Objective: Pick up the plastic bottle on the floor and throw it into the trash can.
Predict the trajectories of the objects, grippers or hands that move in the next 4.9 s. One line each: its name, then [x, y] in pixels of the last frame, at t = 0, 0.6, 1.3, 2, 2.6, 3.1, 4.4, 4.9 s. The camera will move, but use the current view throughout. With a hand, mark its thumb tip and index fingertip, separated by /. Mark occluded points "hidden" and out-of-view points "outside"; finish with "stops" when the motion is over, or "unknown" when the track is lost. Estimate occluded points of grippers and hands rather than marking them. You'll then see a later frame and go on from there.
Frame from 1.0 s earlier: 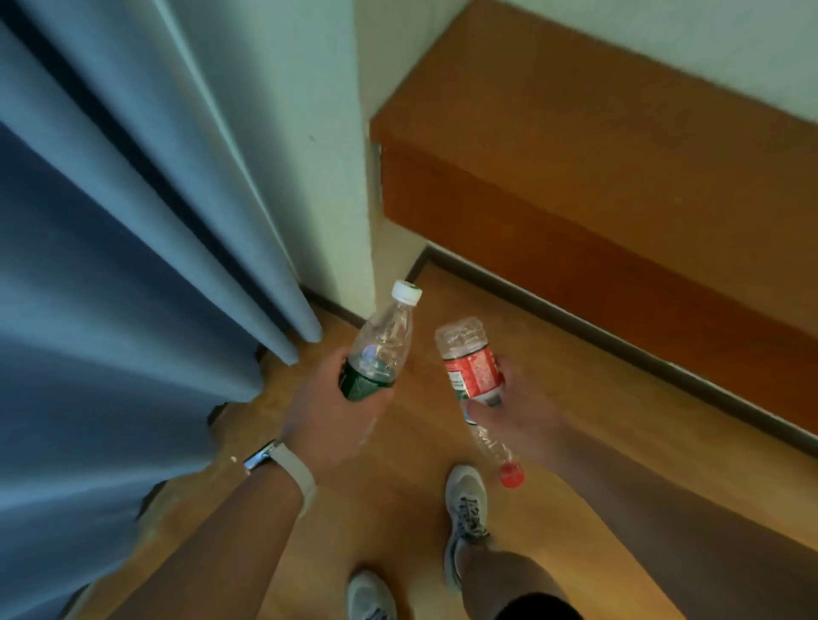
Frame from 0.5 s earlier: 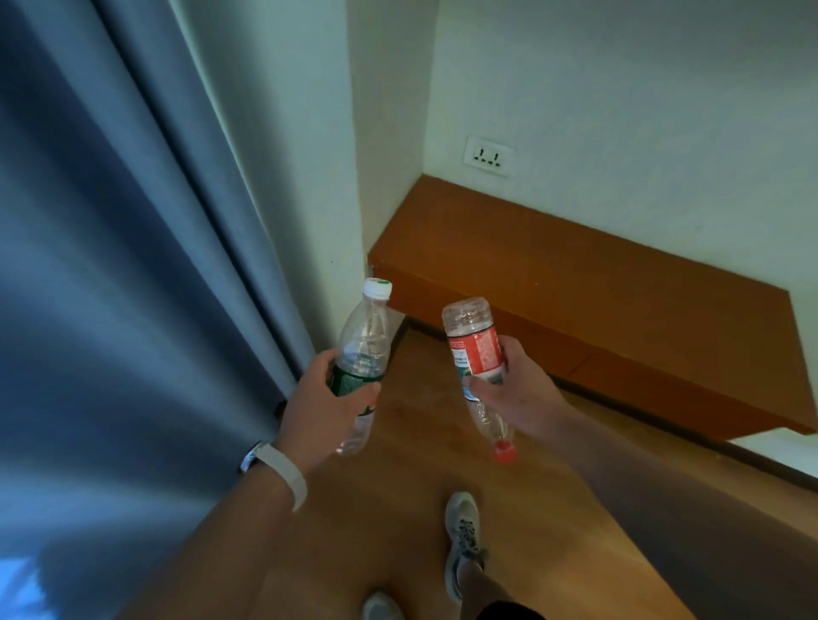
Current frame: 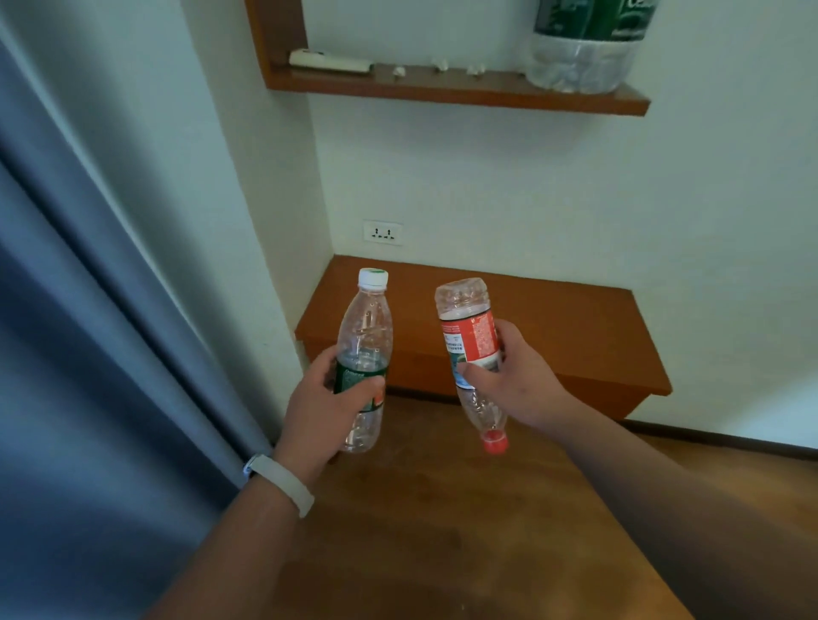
clear bottle with green label and white cap: [363, 362] [701, 321] outside outside outside outside outside outside
clear bottle with red label and red cap: [474, 359] outside outside outside outside outside outside outside
left hand: [380, 377]/[359, 345] [722, 339]/[694, 301] outside outside outside outside outside outside
right hand: [456, 366]/[474, 322] outside outside outside outside outside outside outside

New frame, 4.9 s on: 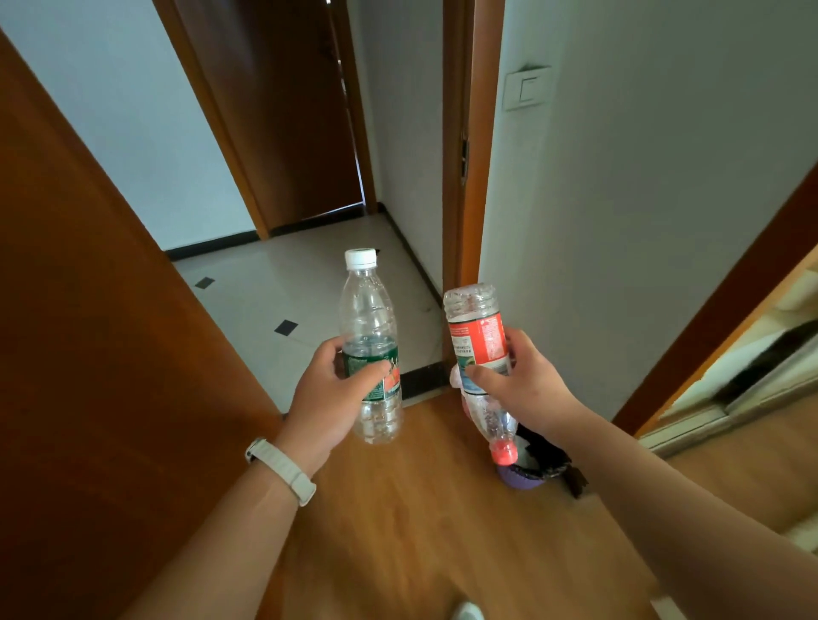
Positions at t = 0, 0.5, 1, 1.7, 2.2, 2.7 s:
clear bottle with green label and white cap: [371, 348] [393, 279] [392, 230] [468, 262] [490, 312] [485, 355]
clear bottle with red label and red cap: [483, 367] [482, 308] [458, 262] [520, 294] [523, 332] [505, 368]
left hand: [389, 365]/[369, 338] [405, 291]/[395, 276] [396, 235]/[396, 229] [469, 269]/[468, 261] [491, 321]/[491, 314] [485, 363]/[484, 355]
right hand: [464, 366]/[485, 331] [466, 305]/[491, 284] [444, 258]/[473, 249] [509, 289]/[531, 290] [514, 326]/[534, 332] [493, 365]/[512, 371]

